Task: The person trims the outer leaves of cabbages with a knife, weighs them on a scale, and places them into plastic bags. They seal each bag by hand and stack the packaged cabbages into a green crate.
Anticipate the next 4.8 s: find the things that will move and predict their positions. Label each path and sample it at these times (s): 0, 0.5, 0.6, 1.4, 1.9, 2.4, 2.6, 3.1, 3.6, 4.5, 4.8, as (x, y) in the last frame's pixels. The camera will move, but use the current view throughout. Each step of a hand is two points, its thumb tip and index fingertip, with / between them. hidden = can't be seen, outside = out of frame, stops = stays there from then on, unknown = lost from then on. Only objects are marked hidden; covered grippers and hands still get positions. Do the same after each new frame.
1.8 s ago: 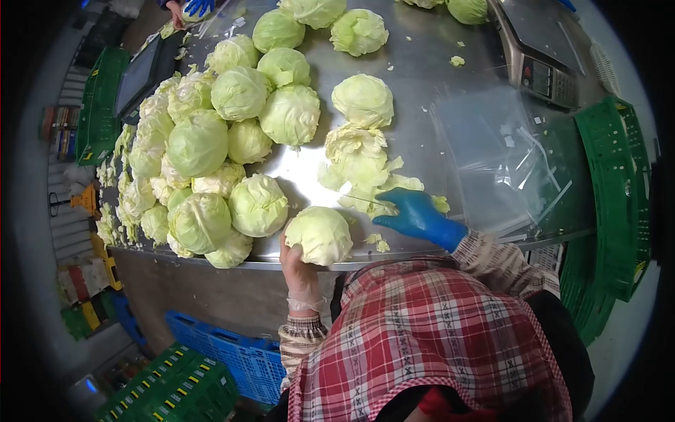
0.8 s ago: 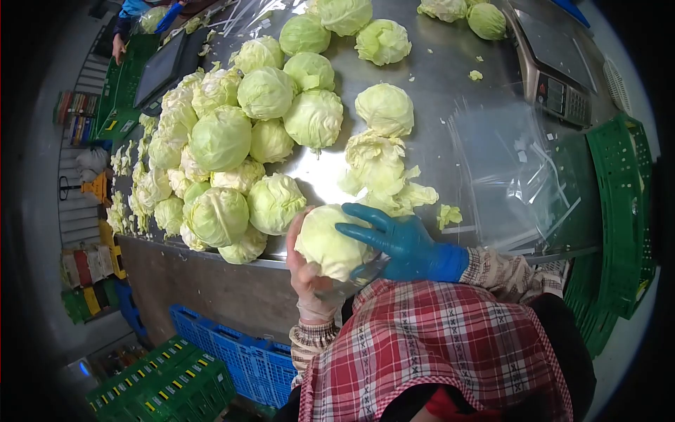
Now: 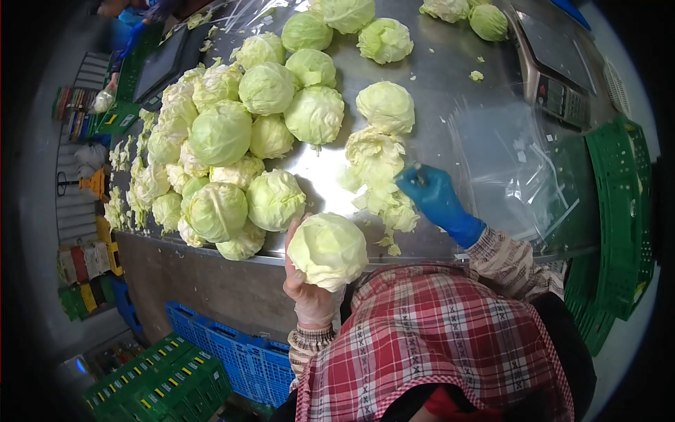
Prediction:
pale cabbage: (327, 251) (315, 246) (316, 241) (354, 220) (357, 194) (362, 197) (368, 197) (356, 214) (358, 226) (385, 169) (450, 66)
knife with wooden handle: (413, 175) (400, 201) (383, 206) (386, 205) (388, 197) (383, 210) (389, 199) (378, 208) (378, 182) (422, 162) (474, 104)
left hand: (303, 271)/(300, 223) (281, 262)/(295, 225) (278, 256)/(291, 226) (369, 247)/(334, 223) (379, 221)/(324, 191) (376, 220)/(330, 197) (384, 219)/(338, 198) (375, 235)/(327, 214) (371, 250)/(333, 219) (355, 187)/(344, 146) (390, 125)/(374, 107)
right hand: (393, 188)/(397, 184) (394, 213)/(393, 193) (379, 241)/(374, 202) (370, 209)/(372, 218) (374, 212)/(379, 207) (402, 213)/(394, 198) (395, 203)/(394, 196) (376, 214)/(377, 196) (378, 188)/(380, 199) (407, 172)/(392, 170) (483, 79)/(457, 80)

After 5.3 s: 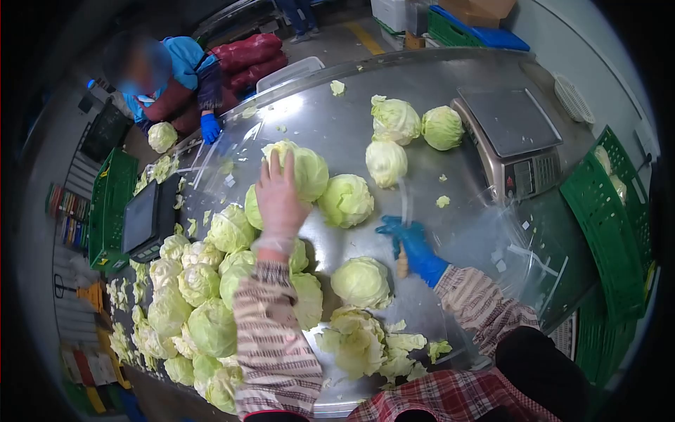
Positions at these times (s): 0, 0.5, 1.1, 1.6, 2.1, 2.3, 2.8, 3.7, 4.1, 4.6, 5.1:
knife with wooden handle: (404, 225) (392, 213) (399, 275) (431, 233) (434, 233) (428, 255) (385, 359) (394, 359) (381, 383) (368, 355) (370, 329)
large light green cabbage: (302, 174) (306, 183) (365, 244) (400, 193) (412, 201) stops
green cabbage: (256, 206) (256, 206) (256, 206) (270, 205) (271, 205) (298, 208) (359, 386) (370, 370) (362, 375) (369, 373) (366, 383)
left hand: (304, 195)/(280, 151) (321, 202)/(295, 168) (392, 288)/(345, 250) (283, 195)/(239, 178) (289, 202)/(257, 182) (313, 232)/(279, 182) (365, 421)/(315, 383) (391, 393)/(339, 375) (388, 391)/(333, 375) (397, 387)/(342, 378) (359, 393)/(326, 382)
right hand: (388, 221)/(383, 220) (374, 213)/(371, 220) (390, 227)/(374, 224) (433, 204)/(416, 208) (419, 229)/(411, 225) (406, 268)/(399, 244) (378, 372)/(366, 365) (386, 369)/(385, 343) (382, 386)/(377, 355) (373, 362)/(377, 331) (368, 340)/(374, 325)

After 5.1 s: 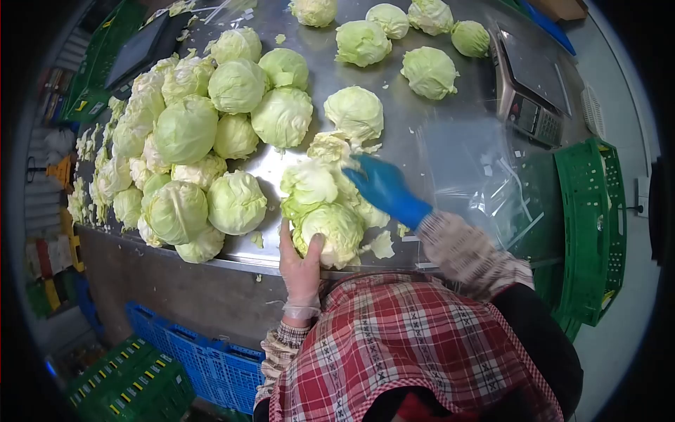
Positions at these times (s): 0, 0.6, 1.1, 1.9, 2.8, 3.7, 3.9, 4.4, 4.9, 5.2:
knife with wooden handle: (353, 167) (356, 227) (352, 197) (324, 214) (343, 195) (354, 215) (347, 218) (366, 226) (374, 192) (364, 195)
green cabbage: (330, 234) (332, 225) (324, 247) (327, 247) (312, 242) (315, 244) (316, 237) (339, 211) (345, 199) (334, 220)
left hand: (322, 240)/(286, 222) (350, 251)/(302, 222) (320, 245)/(301, 227) (335, 259)/(291, 227) (305, 258)/(289, 224) (283, 260)/(301, 242) (312, 260)/(293, 241) (353, 228)/(307, 191) (364, 216)/(320, 193) (352, 235)/(302, 211)
right hand: (348, 177)/(357, 166) (347, 225)/(358, 192) (347, 208)/(350, 196) (323, 224)/(323, 205) (330, 226)/(332, 195) (333, 236)/(328, 223) (339, 216)/(346, 242) (380, 231)/(367, 202) (379, 197)/(374, 177) (363, 209)/(368, 194)

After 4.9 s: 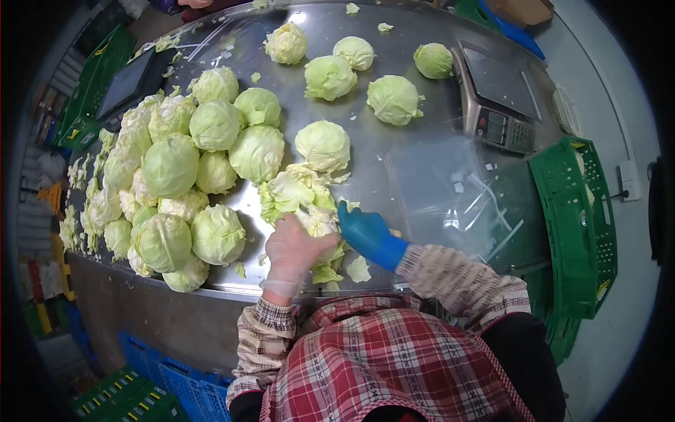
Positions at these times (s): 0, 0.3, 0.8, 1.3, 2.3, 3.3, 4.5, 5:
knife with wooden handle: (346, 219) (335, 221) (322, 243) (313, 250) (321, 247) (307, 257) (312, 238) (311, 253)
green cabbage: (316, 227) (307, 247) (297, 253) (291, 271) (289, 266) (271, 292) (252, 316) (370, 236)
left hand: (336, 241)/(294, 223) (325, 260)/(278, 240) (328, 267)/(276, 244) (282, 266)/(267, 262) (272, 263)/(275, 267) (248, 310)/(247, 280) (233, 288)/(259, 271) (316, 257)/(318, 224)
right hand: (351, 223)/(345, 205) (335, 236)/(340, 221) (308, 242)/(320, 218) (308, 254)/(313, 246) (305, 245)/(318, 215) (289, 267)/(295, 225) (309, 262)/(310, 235) (383, 219)/(357, 211)

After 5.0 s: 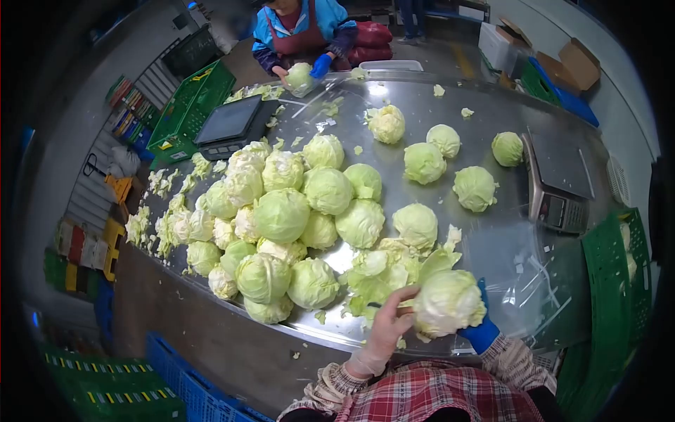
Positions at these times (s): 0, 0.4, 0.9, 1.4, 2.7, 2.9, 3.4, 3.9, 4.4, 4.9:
green cabbage: (448, 303) (557, 179) (560, 159) stops
clear plastic bag: hidden hidden hidden hidden (533, 296) (531, 297) (572, 295) (603, 294) (602, 284) (597, 261)
left hand: (409, 313)/(413, 289) (457, 299)/(456, 294) (467, 319)/(456, 309) (424, 334)/(418, 330) (540, 283)/(540, 249) (534, 290)/(537, 264) (579, 301)/(587, 276) (606, 256)/(599, 258) (613, 240)/(604, 254) (596, 211)/(592, 222)
right hand: (458, 291)/(438, 283) (574, 175)/(565, 169) (559, 177)/(571, 159) (516, 308)/(519, 291) (547, 300)/(551, 293) (553, 294)/(559, 285) (587, 292)/(590, 287) (617, 262)/(614, 259) (613, 249)/(607, 253) (608, 238)/(603, 236)

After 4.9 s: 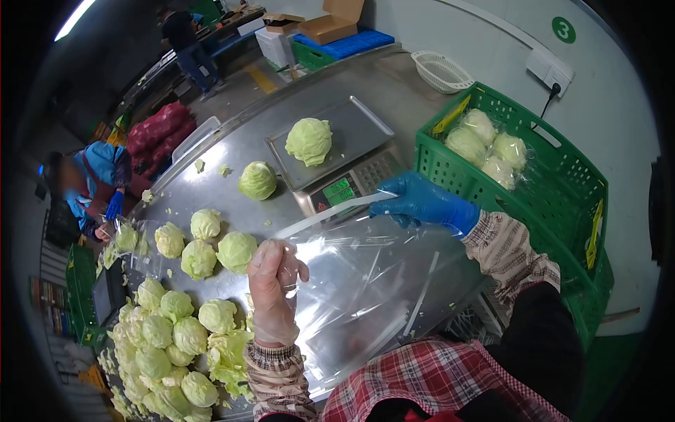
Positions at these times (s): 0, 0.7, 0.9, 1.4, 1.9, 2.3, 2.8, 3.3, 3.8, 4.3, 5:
green cabbage: (309, 141) (309, 141) (309, 141) (313, 149) (315, 199) (354, 332) outside (340, 346) (368, 351) stops
clear plastic bag: (348, 280) (354, 247) (333, 211) (325, 172) (327, 205) outside hidden (344, 383) (392, 384) (391, 381) (393, 377)
left hand: (270, 245)/(287, 253) (271, 230)/(292, 235) (253, 200)/(272, 189) (288, 149)/(284, 156) (228, 208)/(230, 182) outside/(178, 393) unknown
right hand: (376, 214)/(371, 213) (395, 146)/(397, 175) (377, 141)/(364, 151) (318, 117)/(325, 120) (392, 137)/(350, 139) (613, 295)/(478, 290) unknown

